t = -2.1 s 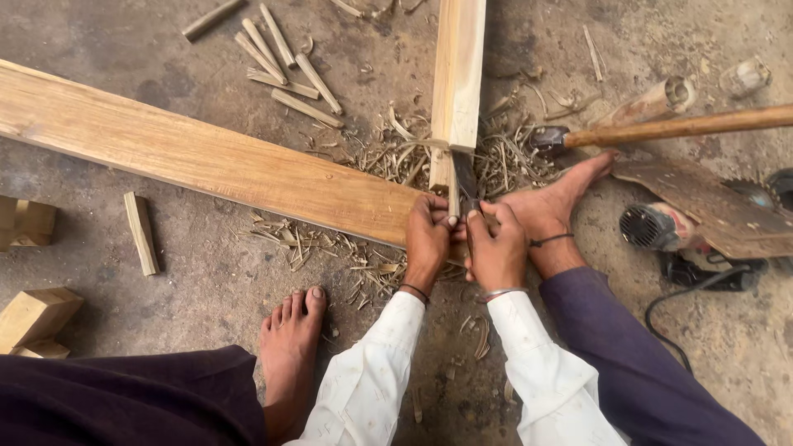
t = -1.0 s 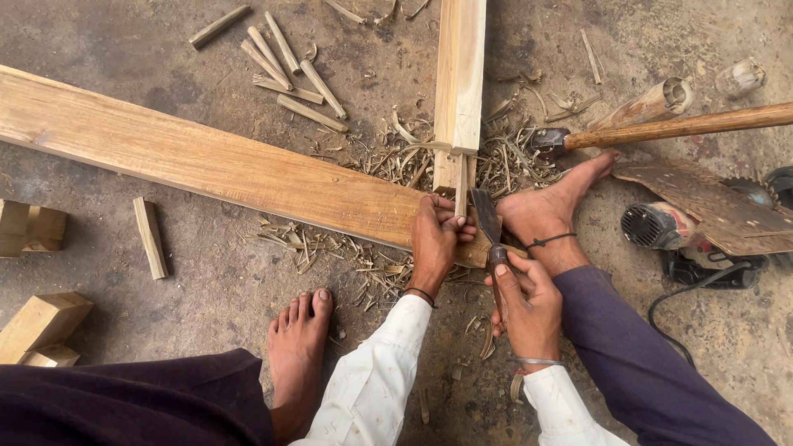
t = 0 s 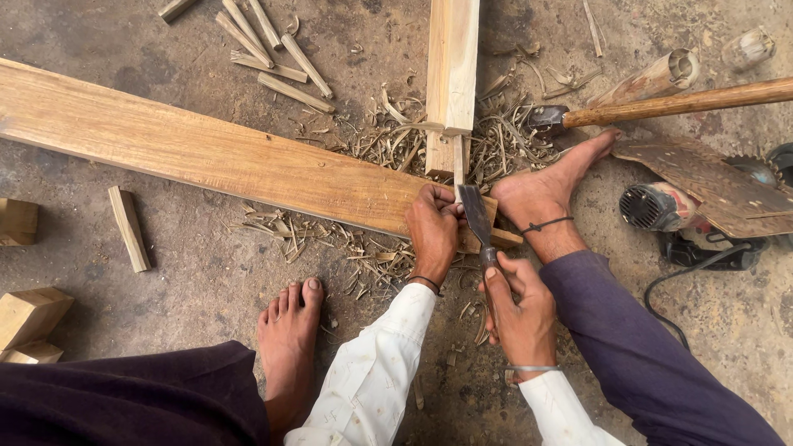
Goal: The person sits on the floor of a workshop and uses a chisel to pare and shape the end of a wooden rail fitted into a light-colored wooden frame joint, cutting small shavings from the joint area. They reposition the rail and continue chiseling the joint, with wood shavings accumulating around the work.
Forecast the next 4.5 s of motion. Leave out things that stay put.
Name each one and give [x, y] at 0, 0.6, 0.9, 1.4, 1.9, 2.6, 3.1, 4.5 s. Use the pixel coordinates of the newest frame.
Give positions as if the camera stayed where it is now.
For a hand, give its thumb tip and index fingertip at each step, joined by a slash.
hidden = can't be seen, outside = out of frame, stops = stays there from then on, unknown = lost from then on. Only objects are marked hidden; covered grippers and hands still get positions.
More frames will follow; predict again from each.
wood-handled chisel: [488, 255] [494, 243] [500, 279] [498, 259] [504, 276] [507, 270] [494, 219] [496, 219]
rounded wooden peg: [458, 170] [465, 181] [469, 187] [467, 194] [470, 188] [472, 185] [470, 197] [472, 196]
left hand: [453, 203]/[453, 201] [463, 211]/[462, 210] [464, 222]/[462, 222] [465, 224]/[463, 223] [461, 223]/[465, 217] [468, 219]/[466, 217] stops
right hand: [494, 278]/[495, 264] [497, 265]/[498, 256] [506, 302]/[507, 288] [500, 279]/[500, 266] [510, 289]/[510, 277] [509, 277]/[509, 264] [498, 246]/[497, 238] [497, 225]/[498, 218]

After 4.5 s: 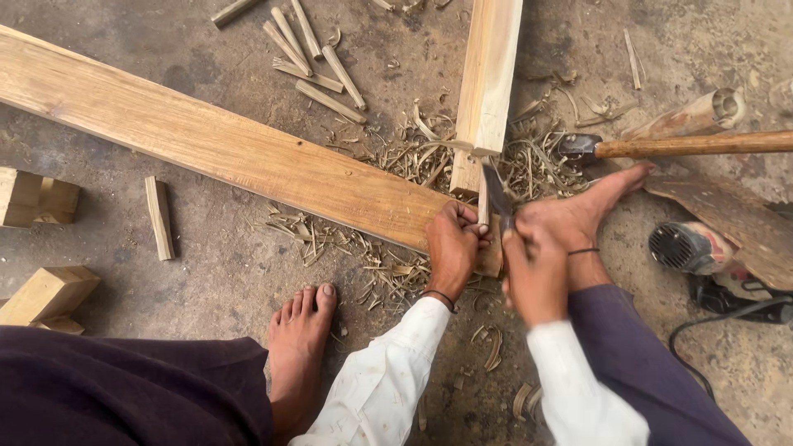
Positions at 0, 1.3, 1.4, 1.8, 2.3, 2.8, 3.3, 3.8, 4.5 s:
wood-handled chisel: [507, 223] [502, 264] [502, 242] [498, 224] [490, 223] [496, 237] [499, 247] [501, 262] [498, 271]
rounded wooden peg: [483, 198] [474, 187] stops
left hand: [478, 225]/[477, 222] [469, 216]/[465, 211] [467, 217]/[463, 210] [464, 212]/[460, 208] [464, 213]/[462, 206] [469, 215]/[468, 207] [462, 214]/[463, 201] [467, 212]/[464, 205] [460, 214]/[460, 210]
right hand: [508, 230]/[509, 223] [505, 268]/[504, 254] [505, 258]/[503, 246] [496, 249]/[496, 237] [490, 221]/[492, 211] [497, 252]/[500, 237] [499, 264]/[506, 245] [499, 281]/[506, 261] [497, 294]/[500, 276]

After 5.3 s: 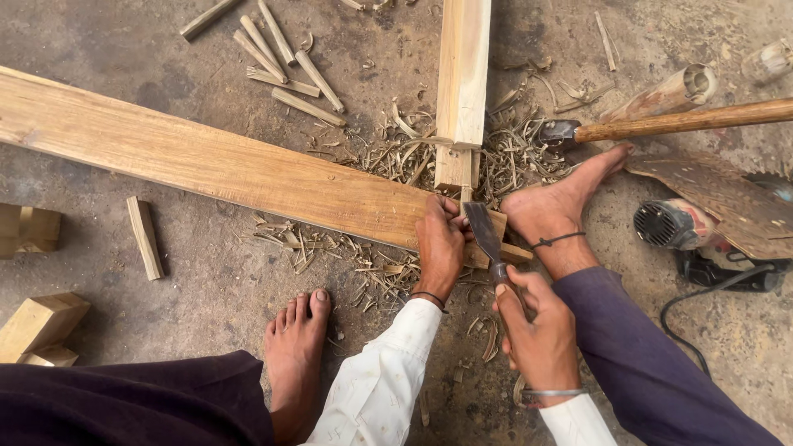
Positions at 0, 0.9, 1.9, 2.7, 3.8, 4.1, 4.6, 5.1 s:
wood-handled chisel: [498, 271] [488, 229] [492, 214] [515, 211] [497, 215] [497, 213] [499, 205] [513, 266]
rounded wooden peg: [466, 182] [464, 187] [467, 190] [472, 182] [474, 186] [474, 188] [475, 186] [440, 165]
left hand: [453, 222]/[455, 213] [455, 216]/[455, 211] [459, 216]/[458, 209] [464, 216]/[467, 194] [467, 216]/[477, 199] [468, 218]/[477, 201] [473, 212]/[482, 197] [428, 179]/[422, 173]
right hand: [498, 278]/[500, 260] [489, 253]/[493, 238] [491, 231]/[494, 218] [520, 225]/[519, 213] [497, 225]/[498, 215] [496, 229]/[499, 218] [499, 218]/[502, 209] [534, 296]/[527, 273]

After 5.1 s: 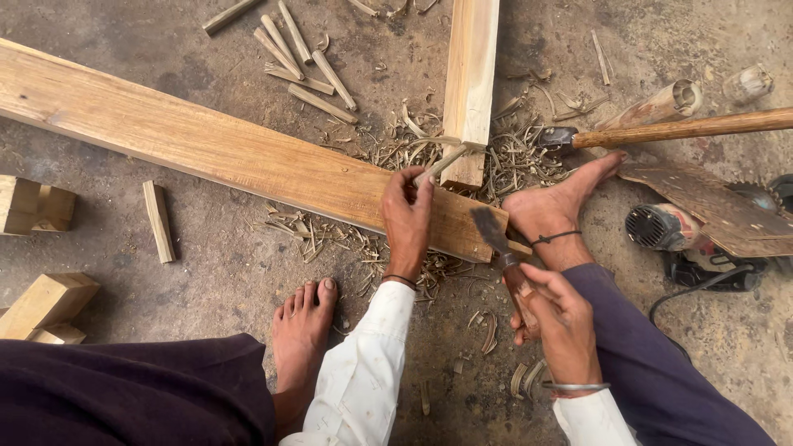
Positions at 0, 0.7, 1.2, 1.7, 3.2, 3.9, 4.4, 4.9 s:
wood-handled chisel: [508, 261] [510, 211] [495, 203] [489, 210] [486, 220] [502, 207] [500, 206] [541, 208]
rounded wooden peg: [440, 165] [434, 203] [435, 204] [433, 202] [438, 194] [437, 196] [437, 196] [452, 186]
left hand: [429, 177]/[422, 172] [417, 172]/[429, 165] [419, 171]/[430, 169] [423, 175]/[429, 170] [430, 167]/[433, 153] [429, 176]/[439, 164] [430, 174]/[440, 162] [442, 166]/[447, 155]
right hand: [528, 290]/[521, 269] [547, 207]/[527, 209] [552, 168]/[520, 206] [544, 195]/[504, 213] [559, 218]/[502, 221] [572, 189]/[517, 193] [568, 192]/[516, 204] [633, 211]/[550, 219]

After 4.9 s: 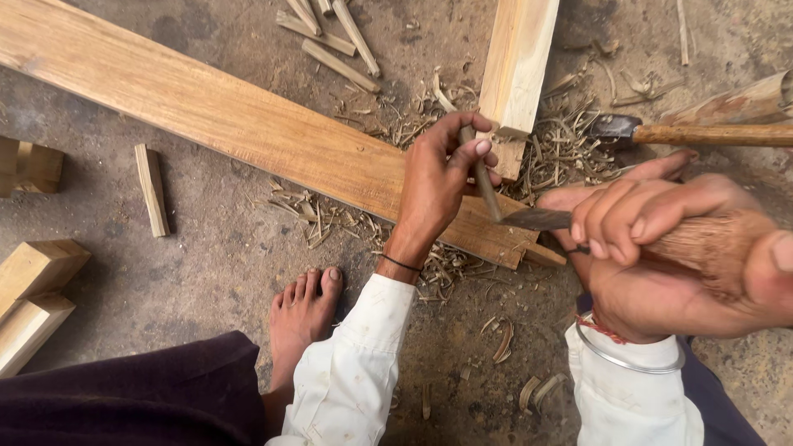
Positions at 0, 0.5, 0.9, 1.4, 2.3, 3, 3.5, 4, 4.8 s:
wood-handled chisel: [595, 224] [552, 222] [534, 220] [589, 229] [539, 223] [581, 227] [547, 226] [544, 214] [534, 228]
rounded wooden peg: [482, 175] [461, 184] [462, 185] [481, 168] [472, 185] [484, 175] [469, 181] [477, 179] [476, 181]
left hand: [473, 150]/[481, 138] [456, 156]/[460, 146] [458, 161]/[463, 145] [465, 143]/[470, 126] [490, 162]/[454, 151] [479, 148]/[476, 128] [472, 156]/[456, 140] [488, 155]/[465, 135] [493, 153]/[469, 133]
right hand: [723, 249]/[603, 238] [656, 218]/[577, 210] [634, 217]/[560, 195] [706, 262]/[583, 238] [642, 217]/[563, 204] [714, 262]/[600, 247] [646, 229]/[566, 223] [655, 214]/[567, 216] [648, 241]/[556, 227]

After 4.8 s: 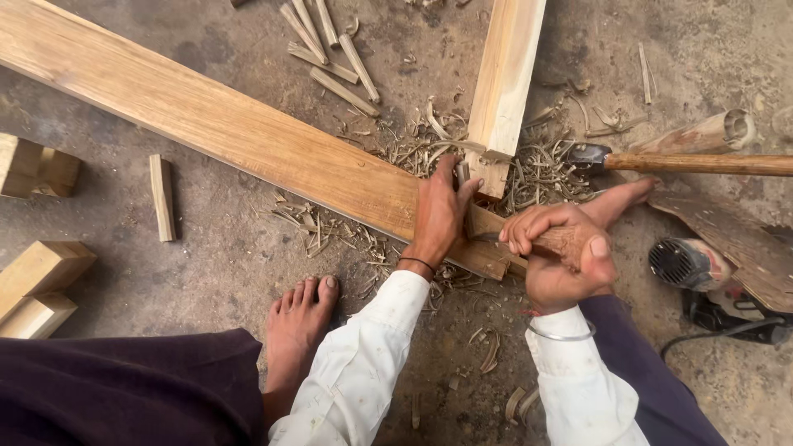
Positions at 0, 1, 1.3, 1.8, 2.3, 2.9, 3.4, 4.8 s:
wood-handled chisel: [518, 239] [522, 289] [503, 308] [499, 313] [498, 308] [492, 308] [508, 290] [542, 210]
rounded wooden peg: [466, 201] [452, 191] [448, 190] [346, 87] [315, 112] stops
square-cut wooden peg: [162, 197] [162, 197] [162, 197] [162, 197] [162, 197] [165, 154] [437, 161] [468, 210]
left hand: [481, 176]/[460, 158] [435, 169]/[444, 160] [431, 166]/[446, 153] [353, 97]/[340, 82] [218, 159]/[205, 135] [171, 154]/[155, 144] [415, 131]/[420, 107] [467, 189]/[480, 176]
right hand: [614, 249]/[538, 240] [585, 324]/[540, 296] [524, 335]/[514, 313] [503, 325]/[495, 321] [503, 328]/[490, 324] [504, 327]/[486, 319] [562, 338]/[530, 300] [622, 200]/[573, 201]

